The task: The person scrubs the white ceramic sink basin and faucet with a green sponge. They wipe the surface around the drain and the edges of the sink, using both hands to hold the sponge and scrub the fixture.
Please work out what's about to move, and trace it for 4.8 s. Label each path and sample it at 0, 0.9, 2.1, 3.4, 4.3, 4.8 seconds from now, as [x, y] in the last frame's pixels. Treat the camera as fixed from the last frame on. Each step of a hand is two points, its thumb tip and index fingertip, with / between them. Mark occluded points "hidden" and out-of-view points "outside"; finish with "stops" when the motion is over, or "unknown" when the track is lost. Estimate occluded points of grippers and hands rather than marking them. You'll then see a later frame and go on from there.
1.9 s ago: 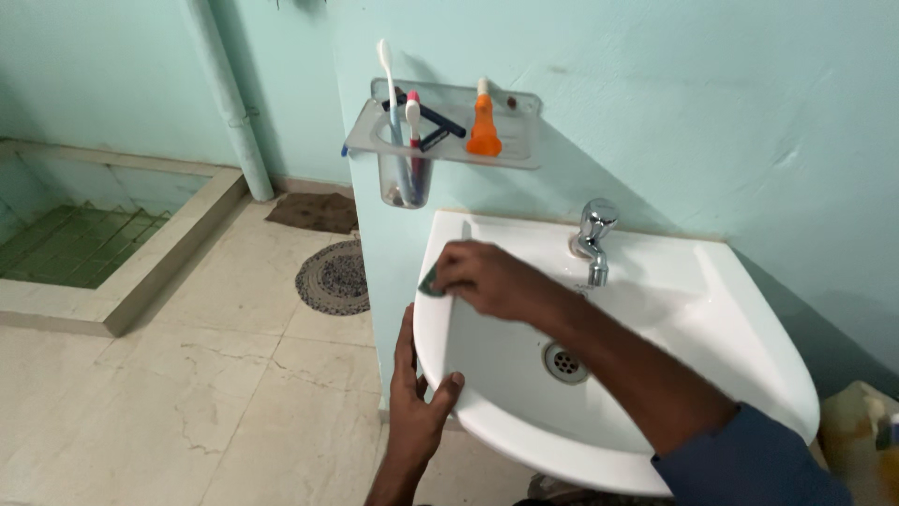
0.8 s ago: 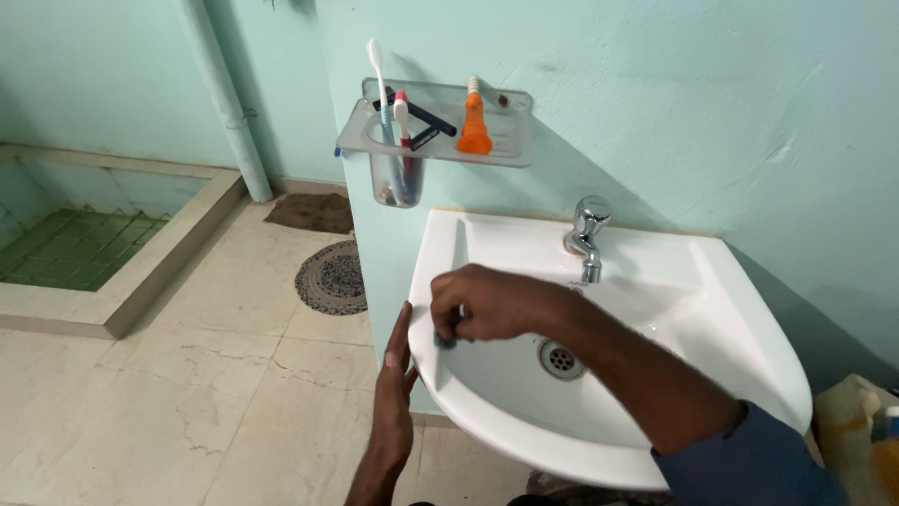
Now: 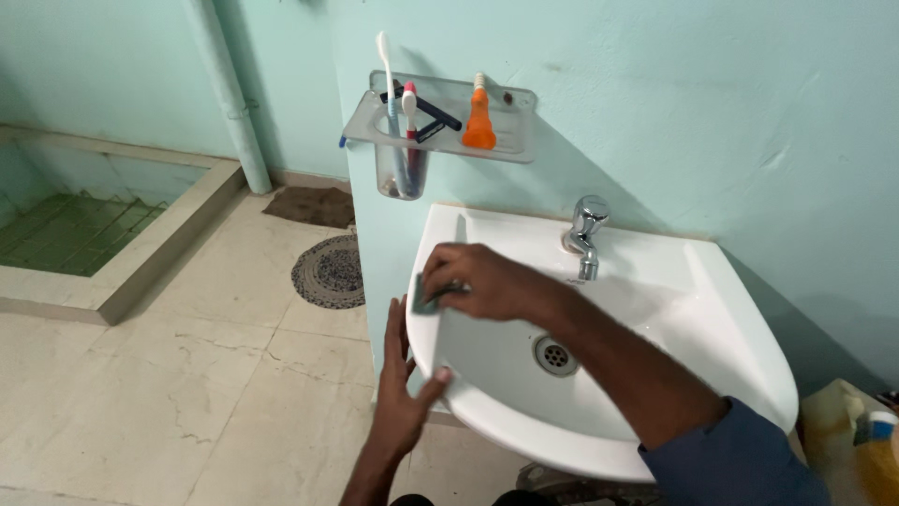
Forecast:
green scouring sponge: [426, 295] [410, 319] [442, 220] [457, 241] [423, 229] [431, 231]
left hand: [452, 368]/[393, 304] [454, 378]/[411, 311] stops
right hand: [439, 308]/[424, 303] [434, 327]/[412, 324] [462, 252]/[434, 223] [484, 259]/[462, 238] [458, 262]/[437, 220] [447, 269]/[432, 237]

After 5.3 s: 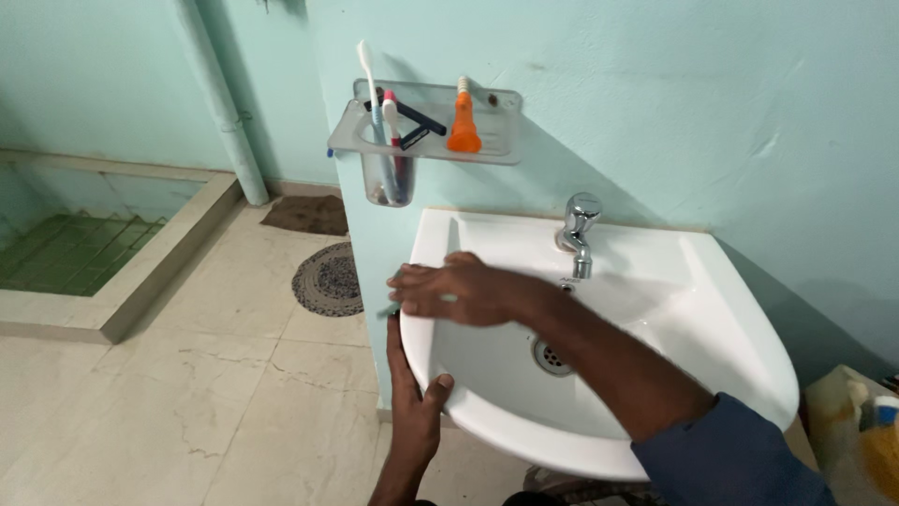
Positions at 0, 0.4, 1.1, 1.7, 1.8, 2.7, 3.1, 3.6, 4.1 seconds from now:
green scouring sponge: [398, 302] [405, 289] [399, 309] [418, 290] [403, 326] [415, 363] [409, 340] [443, 362] [436, 374]
left hand: [450, 373]/[394, 319] [452, 387]/[395, 318] [453, 377]/[397, 320] [449, 376]/[390, 318] [451, 376]/[394, 318] [448, 368]/[376, 325] [448, 373]/[383, 327] [441, 373]/[386, 326] [384, 366]/[398, 323]
right hand: [418, 307]/[405, 288] [436, 294]/[422, 291] [430, 316]/[418, 313] [440, 307]/[432, 305] [436, 336]/[425, 332] [428, 352]/[416, 367] [425, 340]/[408, 347] [455, 355]/[450, 353] [440, 376]/[438, 362]

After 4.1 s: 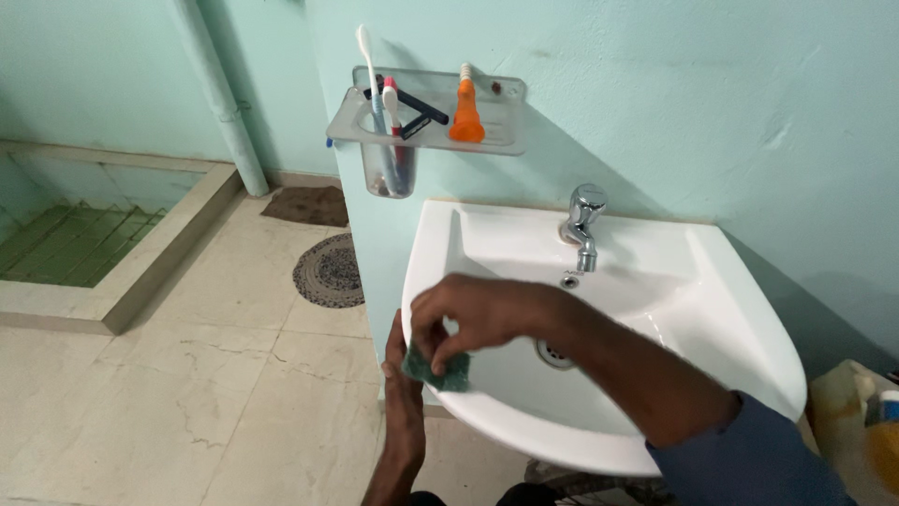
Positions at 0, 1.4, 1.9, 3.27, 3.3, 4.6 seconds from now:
green scouring sponge: [435, 368] [407, 243] [417, 211] [449, 220] [454, 213] [433, 208]
left hand: [383, 360]/[396, 316] [449, 373]/[398, 305] [450, 375]/[396, 307] [444, 371]/[394, 306] stops
right hand: [439, 370]/[437, 356] [432, 286]/[423, 243] [415, 266]/[418, 221] [486, 258]/[454, 221] [486, 256]/[455, 219] [453, 270]/[428, 209]

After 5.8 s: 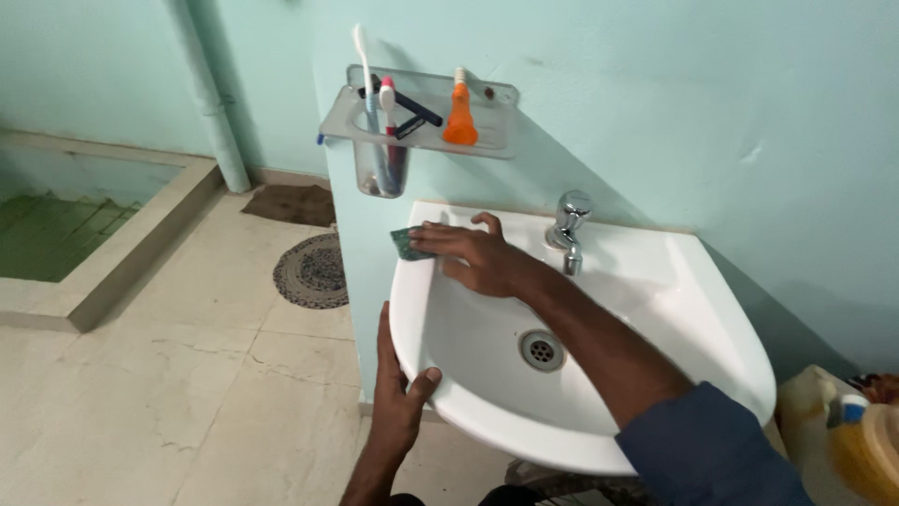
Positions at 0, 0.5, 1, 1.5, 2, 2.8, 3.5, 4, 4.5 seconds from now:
green scouring sponge: [410, 243] [400, 234] [422, 212] [413, 248] [427, 208] [433, 231] [436, 218] [397, 224] [410, 219]
right hand: [452, 269]/[420, 240] [424, 263]/[404, 236] [418, 260]/[419, 224] [416, 275]/[422, 237] [420, 256]/[430, 213] [447, 269]/[437, 226] [456, 248]/[448, 200] [410, 276]/[401, 234] [416, 260]/[421, 222]

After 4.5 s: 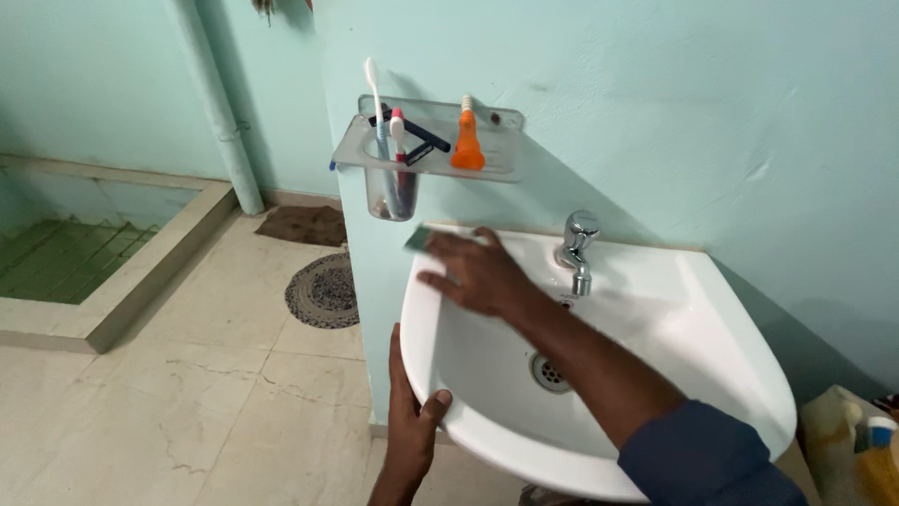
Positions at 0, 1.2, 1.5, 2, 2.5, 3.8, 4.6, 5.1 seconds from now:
green scouring sponge: [420, 240] [419, 244] [416, 240] [407, 274] [423, 236] [442, 238] [419, 254] [425, 248]
right hand: [426, 281]/[431, 243] [413, 296]/[420, 255] [418, 280]/[421, 243] [416, 309]/[415, 284] [421, 281]/[430, 246] [439, 280]/[436, 238] [427, 281]/[415, 261] [427, 289]/[424, 255]

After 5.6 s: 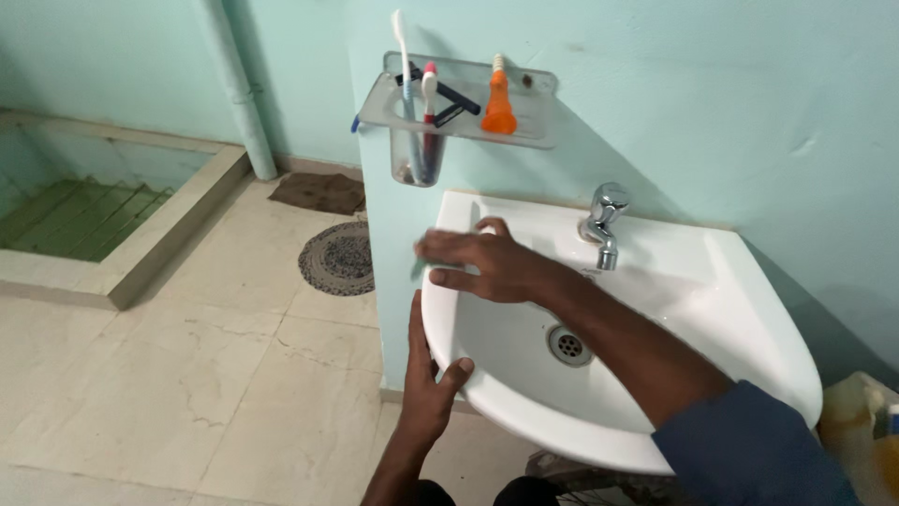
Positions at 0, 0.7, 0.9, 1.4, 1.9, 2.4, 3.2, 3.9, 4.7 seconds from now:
green scouring sponge: [423, 260] [453, 235] [464, 221] [456, 226] [430, 253] [431, 208] [441, 215] [460, 255] [438, 273]
right hand: [437, 277]/[423, 255] [463, 265]/[457, 239] [462, 255]/[461, 218] [459, 275]/[457, 233] [444, 294]/[430, 252] [439, 249]/[437, 209] [449, 262]/[438, 224] [472, 268]/[452, 264] [452, 291]/[436, 293]

